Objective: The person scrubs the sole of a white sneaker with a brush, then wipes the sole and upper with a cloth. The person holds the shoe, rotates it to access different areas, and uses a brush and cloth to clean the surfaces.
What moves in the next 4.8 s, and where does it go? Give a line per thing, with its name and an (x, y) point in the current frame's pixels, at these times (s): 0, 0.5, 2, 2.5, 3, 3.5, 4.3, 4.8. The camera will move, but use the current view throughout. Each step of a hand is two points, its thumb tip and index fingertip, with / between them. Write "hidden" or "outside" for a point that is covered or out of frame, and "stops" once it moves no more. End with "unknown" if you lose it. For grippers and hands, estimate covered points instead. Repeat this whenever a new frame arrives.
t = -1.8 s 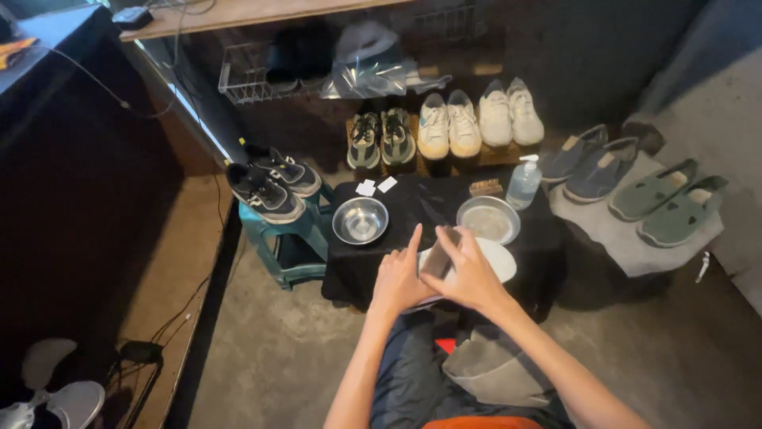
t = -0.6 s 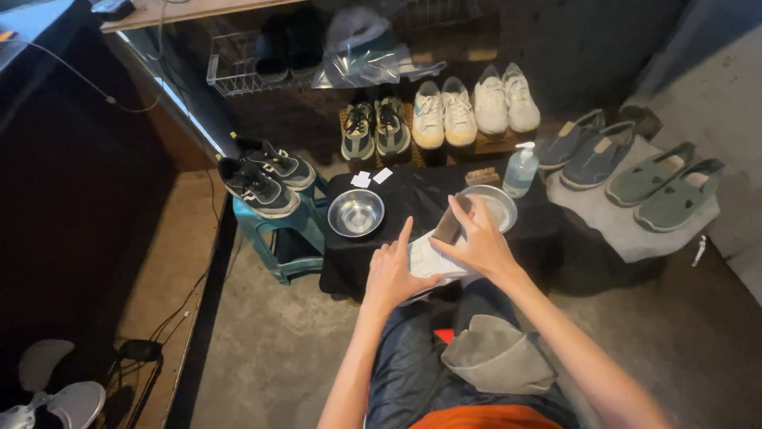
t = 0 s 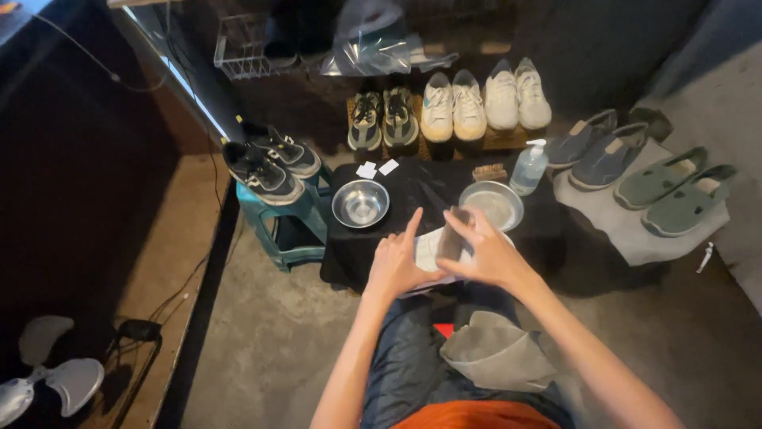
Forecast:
brown wooden scrub brush: (452, 238) (453, 243) (471, 220) (461, 236) (458, 231) (457, 246) (474, 228) (470, 216)
right hand: (442, 265)/(445, 215) (444, 275)/(444, 220) (451, 241)/(467, 197) (456, 268)/(447, 218) (447, 263)/(448, 211) (447, 282)/(442, 227) (461, 260)/(460, 208) (455, 241)/(467, 192)

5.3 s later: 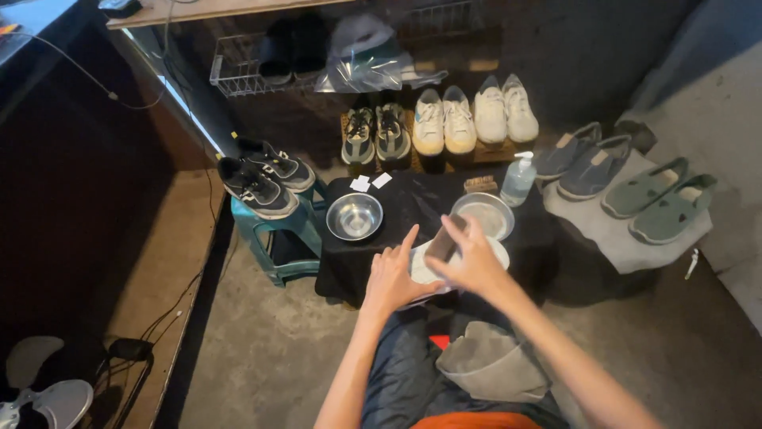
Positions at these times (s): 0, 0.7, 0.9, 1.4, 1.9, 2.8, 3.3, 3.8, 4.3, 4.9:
brown wooden scrub brush: (445, 242) (449, 234) (443, 239) (461, 231) (460, 246) (465, 237) (466, 250) (473, 244) (450, 249) (448, 246)
left hand: (439, 288)/(415, 225) (441, 290)/(414, 226) (442, 291)/(417, 225) (438, 290)/(414, 227) (438, 288)/(416, 225) (441, 276)/(426, 238) (439, 274)/(423, 236) (438, 277)/(426, 237) (434, 276)/(421, 234) (439, 284)/(413, 231)
right hand: (430, 264)/(443, 218) (434, 253)/(446, 211) (425, 261)/(441, 216) (448, 259)/(452, 209) (457, 279)/(445, 224) (459, 274)/(453, 220) (465, 288)/(451, 231) (468, 278)/(462, 225) (437, 285)/(438, 231) (435, 276)/(441, 224)

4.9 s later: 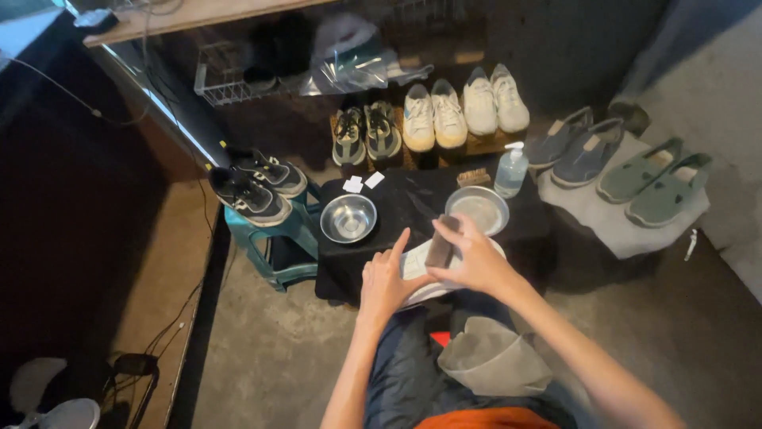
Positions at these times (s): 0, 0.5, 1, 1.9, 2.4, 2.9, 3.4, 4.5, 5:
white sneaker: (433, 269) (443, 263) (437, 244) (412, 286) (414, 283) (414, 283) (412, 281) (402, 269) (404, 269)
brown wooden scrub brush: (442, 243) (476, 230) (484, 218) (440, 243) (433, 233) (421, 222) (432, 207) (544, 216) (524, 220)
left hand: (435, 282)/(406, 231) (439, 302)/(407, 237) (433, 282)/(395, 258) (427, 269)/(419, 214) (421, 268)/(411, 222) (417, 267)/(401, 220) (417, 267)/(395, 224) (407, 254)/(379, 212) (407, 251)/(382, 221)
right hand: (430, 274)/(434, 222) (453, 248)/(473, 212) (483, 218)/(494, 199) (417, 268)/(444, 217) (412, 261)/(425, 216) (398, 245)/(417, 196) (407, 231)/(428, 183) (524, 208)/(558, 206) (507, 230)/(527, 210)

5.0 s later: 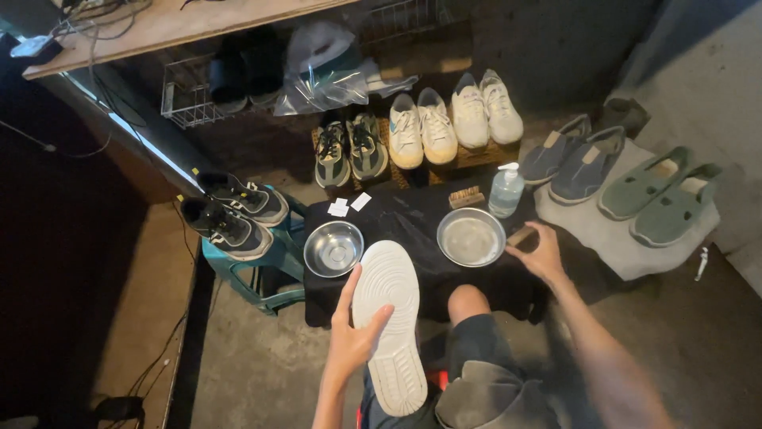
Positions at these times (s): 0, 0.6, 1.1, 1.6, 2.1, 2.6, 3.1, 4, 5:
white sneaker: (391, 325) (387, 339) (393, 356) (392, 362) (389, 348) (392, 354) (383, 353) stops
grey cloth: (491, 399) (475, 405) (483, 363) (422, 309) (434, 310) (454, 309) (437, 304) (435, 302) (418, 331)
left hand: (393, 306)/(363, 267) (387, 318)/(360, 271) (398, 334)/(366, 281) (401, 335)/(370, 281) (391, 325)/(352, 272) (399, 335)/(348, 275) (387, 334)/(331, 276) (398, 336)/(342, 277) (399, 355)/(327, 271)
right hand: (504, 248)/(525, 223) outside/(451, 421) (486, 305)/(486, 293) (393, 302)/(393, 273) (433, 313)/(435, 319) (403, 284)/(406, 274) (397, 286)/(397, 280) (397, 277)/(401, 251) (371, 306)/(360, 289)

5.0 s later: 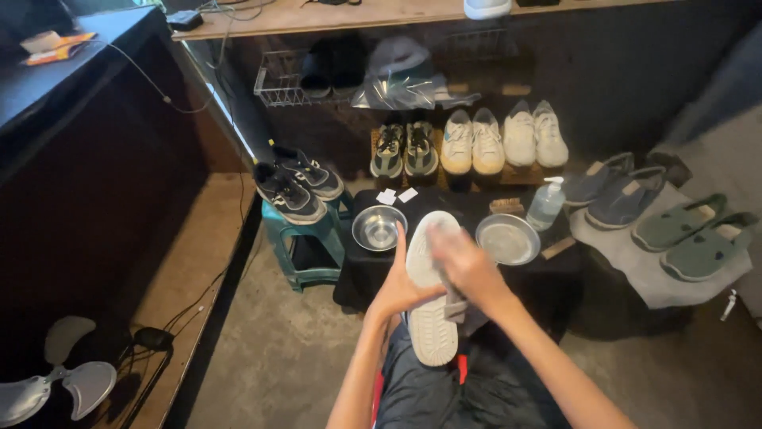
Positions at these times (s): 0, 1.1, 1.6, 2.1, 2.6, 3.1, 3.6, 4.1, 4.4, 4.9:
grey cloth: (460, 292) (471, 305) (455, 314) (455, 310) (457, 316) (466, 313) (467, 319) (463, 323) (465, 314) (523, 349)
left hand: (449, 291)/(397, 218) (457, 309)/(402, 220) (426, 251)/(418, 211) (431, 231)/(439, 216) (440, 222)/(450, 210) (440, 217)/(458, 213) (427, 214)/(447, 209) (414, 215)/(440, 210) (417, 218)/(443, 211) (418, 219)/(434, 212)
right hand: (429, 253)/(422, 236) (444, 241)/(439, 223) (412, 325)/(406, 314) (416, 286)/(416, 264) (422, 287)/(418, 271) (443, 290)/(432, 274) (446, 293)/(435, 275) (449, 296)/(435, 281) (422, 287)/(417, 266) (507, 301)/(486, 276)

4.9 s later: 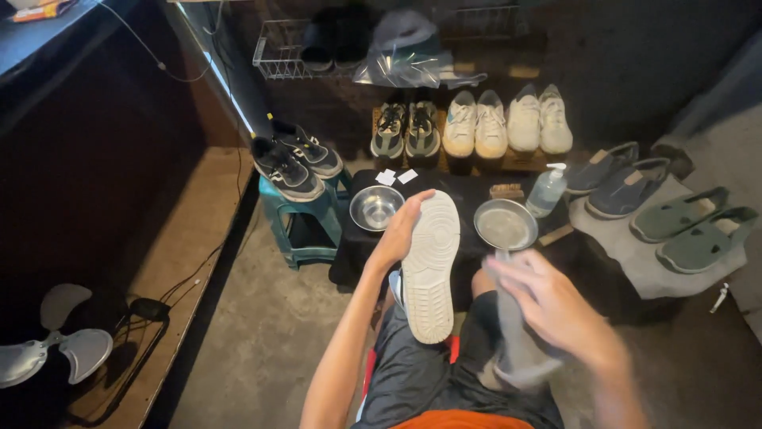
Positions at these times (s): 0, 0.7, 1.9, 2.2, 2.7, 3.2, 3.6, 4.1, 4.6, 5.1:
white sneaker: (429, 267) (433, 270) (442, 271) (437, 267) (433, 259) (438, 269) (449, 278) stops
grey cloth: (517, 334) (478, 297) (471, 301) (481, 306) (475, 304) (479, 305) (486, 287) (478, 277) (477, 272) (475, 261)
left hand: (418, 200)/(434, 194) (431, 209)/(441, 194) (449, 213)/(459, 195) (434, 209)/(446, 192) (425, 196)/(439, 181) (426, 207)/(437, 191) (449, 217)/(458, 200) (428, 207)/(446, 198) (422, 214)/(446, 202) (424, 230)/(428, 193)
right hand: (503, 286)/(484, 260) (477, 243)/(473, 219) (455, 271)/(431, 252) (484, 297)/(456, 280) (480, 284)/(454, 264) (470, 296)/(443, 273) (494, 234)/(483, 213) (484, 244)/(468, 217) (472, 243)/(452, 219) (474, 218)/(463, 198)

